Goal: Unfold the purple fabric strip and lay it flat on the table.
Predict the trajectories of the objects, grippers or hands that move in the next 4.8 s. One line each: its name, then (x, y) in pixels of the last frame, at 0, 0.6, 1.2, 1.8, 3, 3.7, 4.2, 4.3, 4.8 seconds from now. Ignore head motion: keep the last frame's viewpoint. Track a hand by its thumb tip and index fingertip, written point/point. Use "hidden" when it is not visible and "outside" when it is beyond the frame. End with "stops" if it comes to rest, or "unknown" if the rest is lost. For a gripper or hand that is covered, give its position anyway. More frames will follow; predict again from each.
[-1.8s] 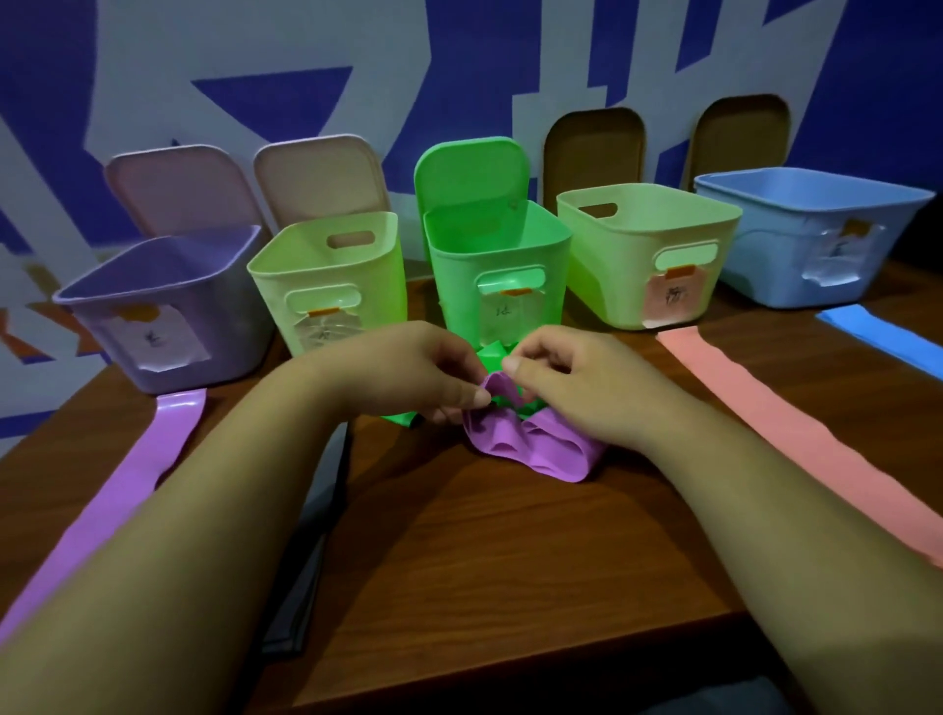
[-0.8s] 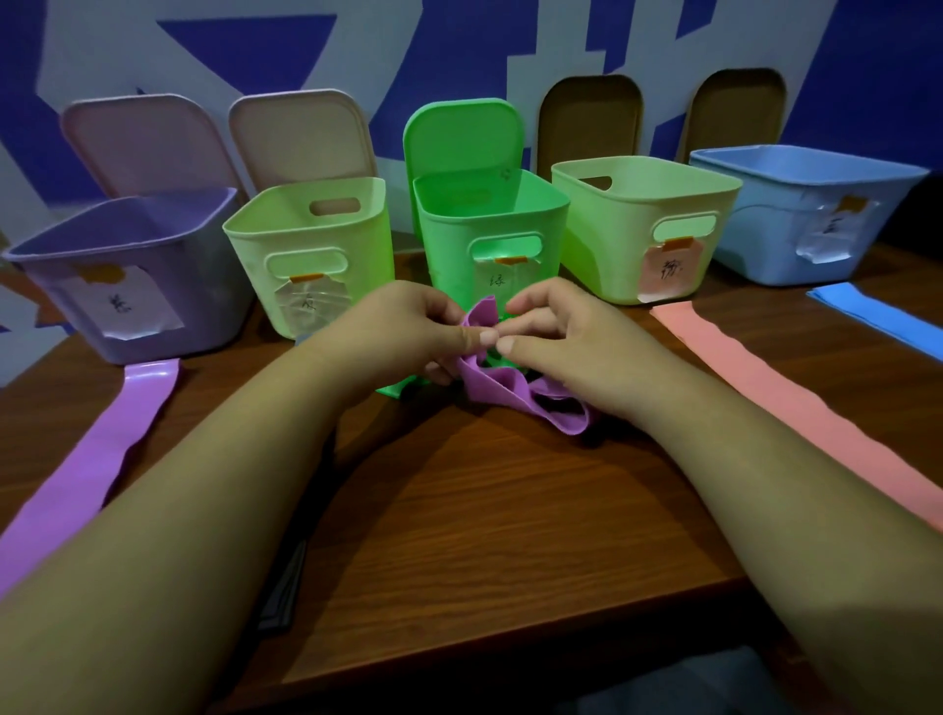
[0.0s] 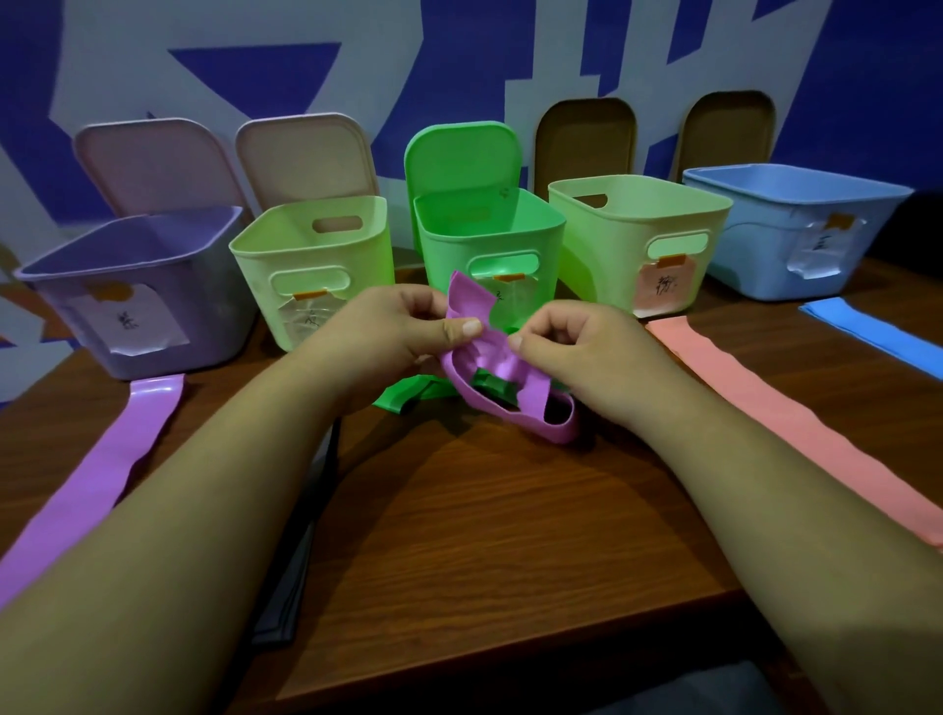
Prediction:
purple fabric strip: (501, 369) (512, 320) (486, 322) (487, 349) (462, 239) (306, 129) (393, 169) (375, 154) (316, 172)
left hand: (476, 333)/(471, 332) (391, 246)/(410, 239) (409, 257)/(410, 263) (435, 237)/(444, 233) outside outside (333, 7)/(376, 56) (372, 113)/(399, 134) (352, 295)/(369, 283)
right hand: (515, 339)/(520, 358) (555, 286)/(558, 317) (553, 290)/(531, 327) (522, 322)/(549, 379) outside outside outside outside outside

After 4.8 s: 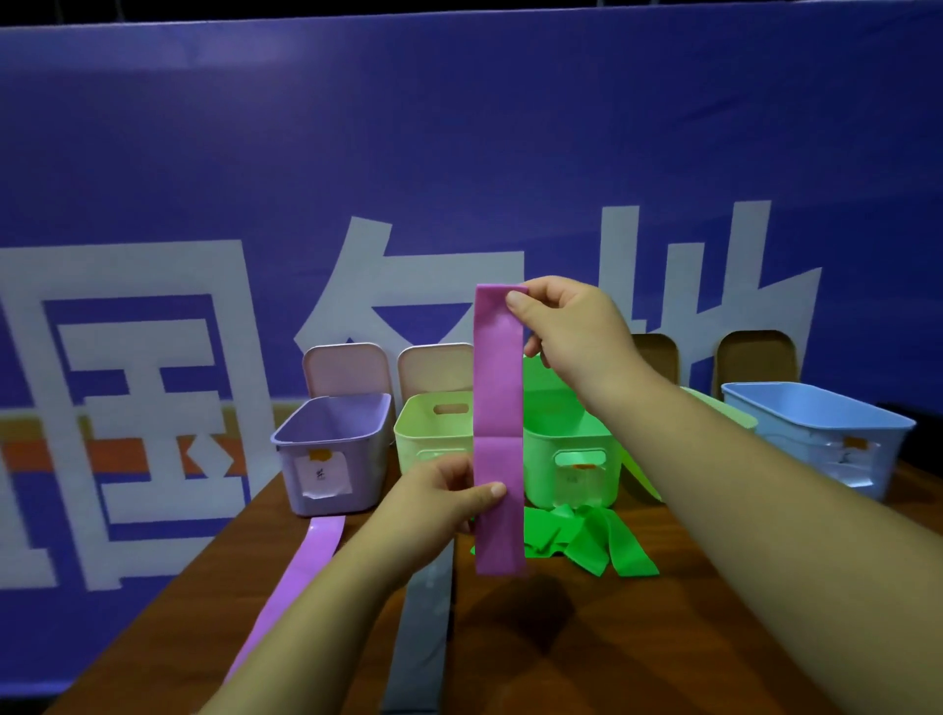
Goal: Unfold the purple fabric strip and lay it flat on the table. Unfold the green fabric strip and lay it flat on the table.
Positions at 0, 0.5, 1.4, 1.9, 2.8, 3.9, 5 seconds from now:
purple fabric strip: (498, 431) (357, 509) (278, 606) (272, 604) (274, 617) (327, 573) (327, 573)
left hand: (497, 485)/(504, 477) (326, 605)/(333, 602) (244, 677)/(230, 667) (228, 632)/(207, 668) (257, 618)/(241, 642) (552, 546)/(549, 498) (541, 532)/(563, 523)
right hand: (519, 294)/(509, 300) (414, 387)/(411, 401) (334, 506)/(344, 511) (330, 514)/(344, 519) (331, 528)/(335, 533) (582, 500)/(574, 495) (607, 482)/(594, 468)

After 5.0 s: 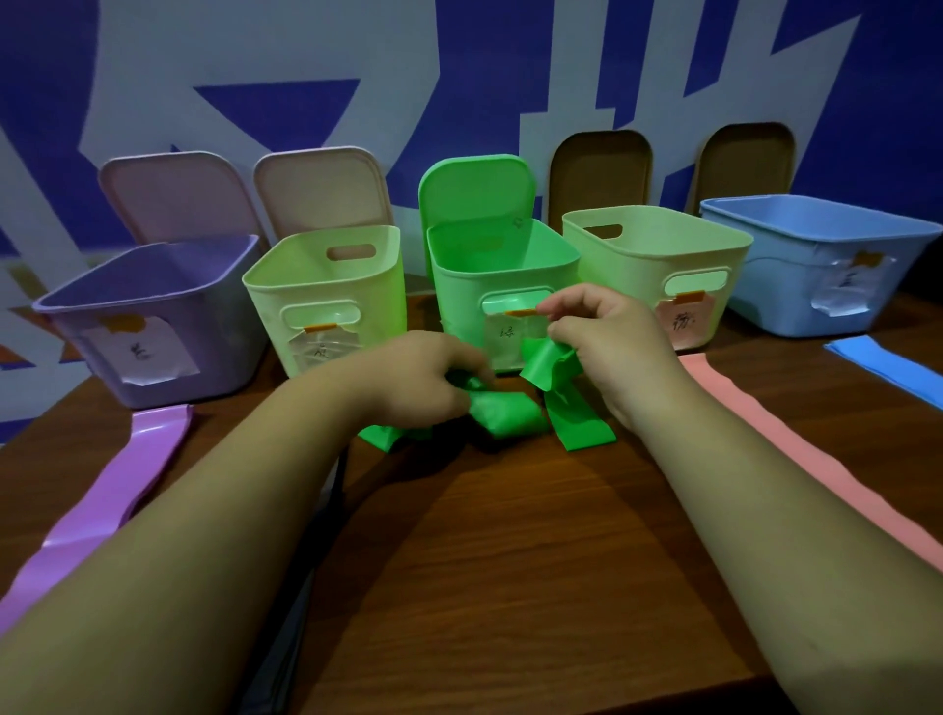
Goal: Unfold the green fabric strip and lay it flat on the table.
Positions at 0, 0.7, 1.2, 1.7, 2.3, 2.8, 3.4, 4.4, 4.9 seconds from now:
green fabric strip: (560, 386) (558, 391) (538, 376) (512, 374) (511, 345) (519, 356) (531, 400) (464, 307) (468, 247)
green fabric strip: (504, 413) (411, 483) stops
left hand: (461, 404)/(493, 389) (510, 403)/(500, 368) (498, 344)/(501, 343) (468, 296)/(466, 299) (454, 273)/(441, 274) (454, 299)/(449, 323) (461, 287)/(466, 312) (427, 70)/(451, 74) outside
right hand: (554, 331)/(536, 313) (538, 340)/(524, 327) (525, 304)/(516, 329) (507, 337)/(514, 327) (530, 305)/(527, 306) (542, 294)/(516, 293) (521, 317)/(507, 313) (494, 327)/(493, 313) (487, 337)/(508, 299)

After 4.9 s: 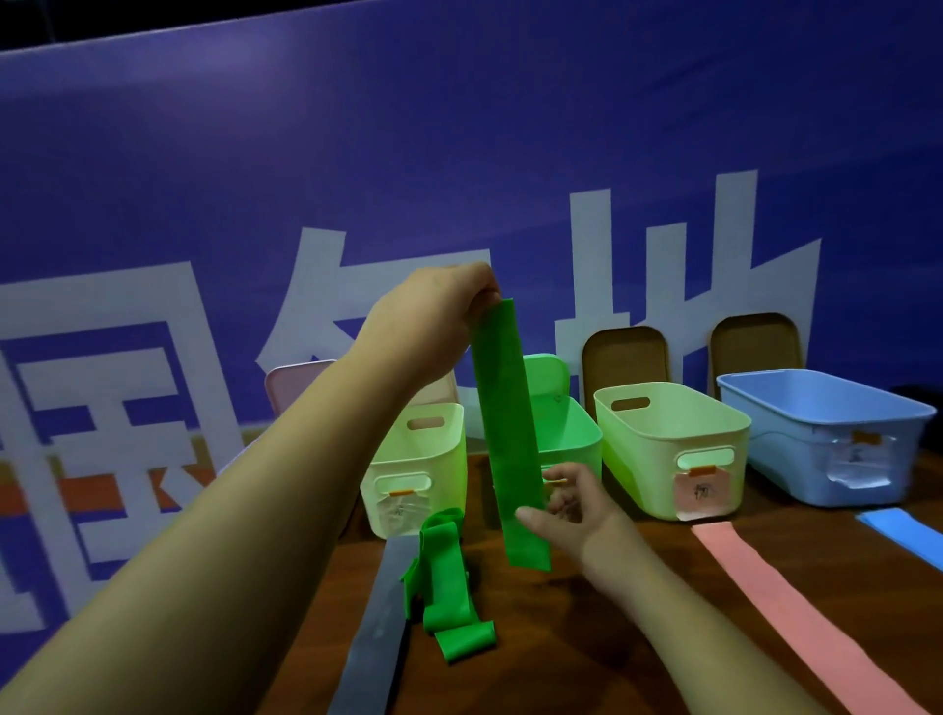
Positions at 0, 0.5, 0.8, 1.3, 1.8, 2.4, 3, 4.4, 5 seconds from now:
green fabric strip: (511, 435) (519, 475) (564, 570) (589, 670) (606, 696) (620, 705) stops
green fabric strip: (445, 572) (445, 572) (445, 572) (445, 572) (445, 572) (439, 586) (472, 481) (499, 538) (494, 537)
left hand: (477, 295)/(491, 295) (461, 314)/(478, 311) (527, 405)/(522, 407) (546, 519)/(549, 516) (539, 515)/(533, 521) (439, 534)/(451, 524) (489, 420)/(500, 420) (537, 503)/(532, 498) (523, 510)/(528, 499)
right hand: (522, 511)/(540, 479) (545, 603)/(532, 578) outside/(591, 650) outside/(603, 682) (600, 675)/(634, 685) (490, 548)/(496, 561) (509, 510)/(505, 507) (533, 510)/(532, 506) (537, 515)/(534, 504)

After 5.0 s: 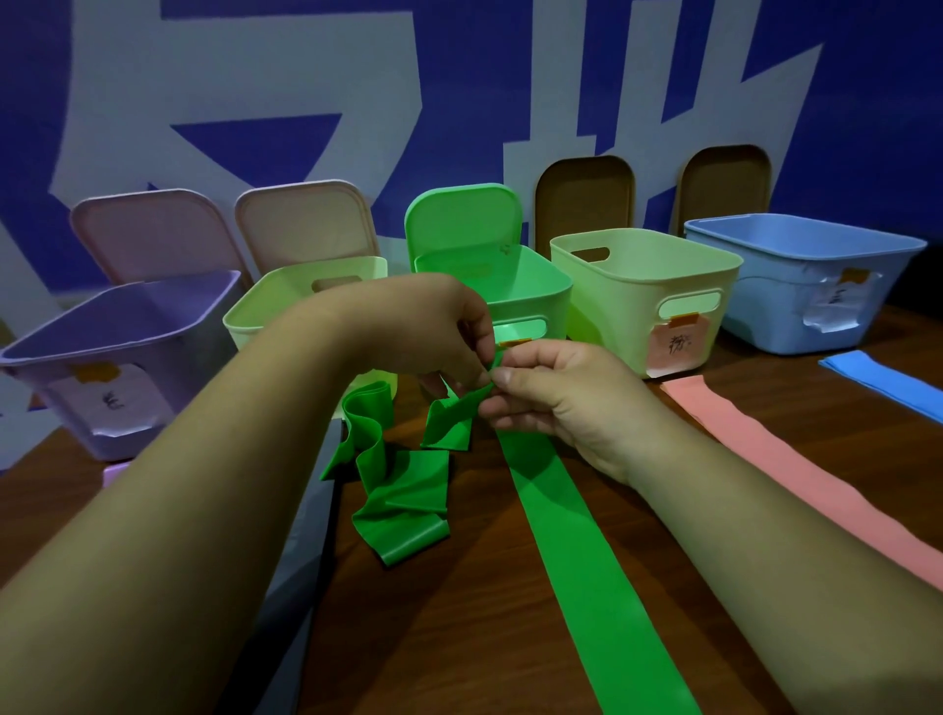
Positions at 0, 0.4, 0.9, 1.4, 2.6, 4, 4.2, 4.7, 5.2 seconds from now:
green fabric strip: (460, 410) (471, 398) (448, 376) (485, 368) (462, 410) (476, 423) (457, 380) (457, 329) (479, 229)
left hand: (480, 377)/(486, 363) (467, 350)/(478, 345) (400, 257)/(417, 280) (401, 207)/(417, 226) (408, 278)/(454, 289) (443, 295)/(449, 285) (438, 226)/(453, 225) (439, 147)/(472, 129) (419, 10)/outside
right hand: (499, 381)/(493, 368) (511, 391)/(500, 373) (515, 394)/(511, 417) (524, 335)/(505, 337) (487, 397)/(493, 419) (489, 368)/(483, 369) (471, 388)/(482, 361) (463, 407)/(455, 372) (484, 374)/(475, 348)

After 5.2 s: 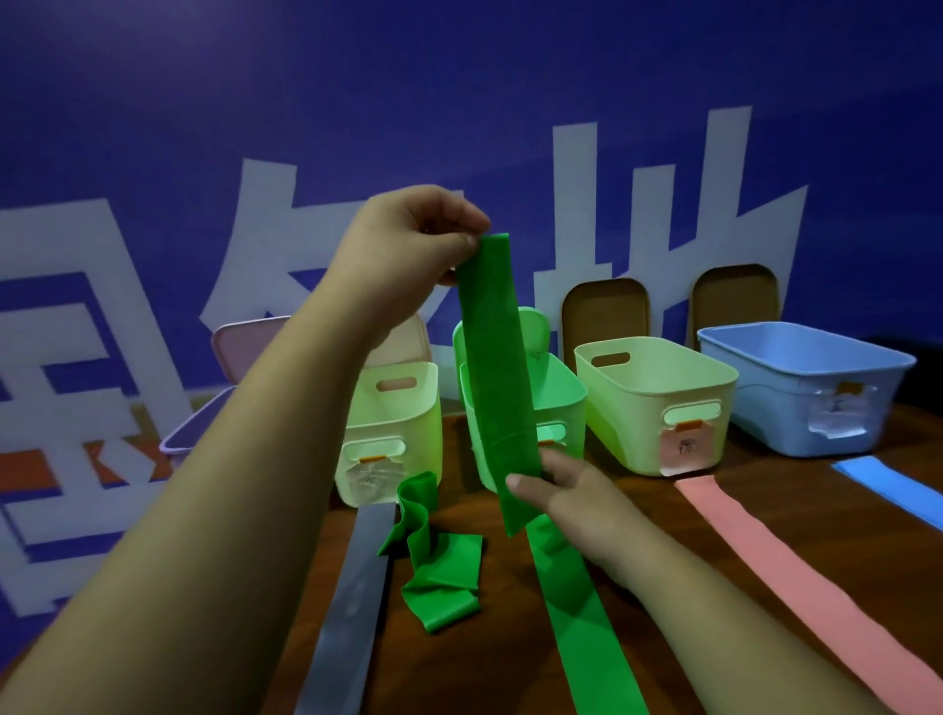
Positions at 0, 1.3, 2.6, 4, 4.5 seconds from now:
green fabric strip: (498, 383) (537, 415) (610, 668) (611, 690) (611, 690)
left hand: (464, 245)/(480, 231) (491, 240)/(505, 227) (528, 463)/(538, 464) (485, 471)/(496, 470) (414, 519)/(419, 512)
right hand: (509, 473)/(503, 449) (558, 548)/(550, 534) outside (545, 580)/(596, 615) (463, 533)/(483, 557)

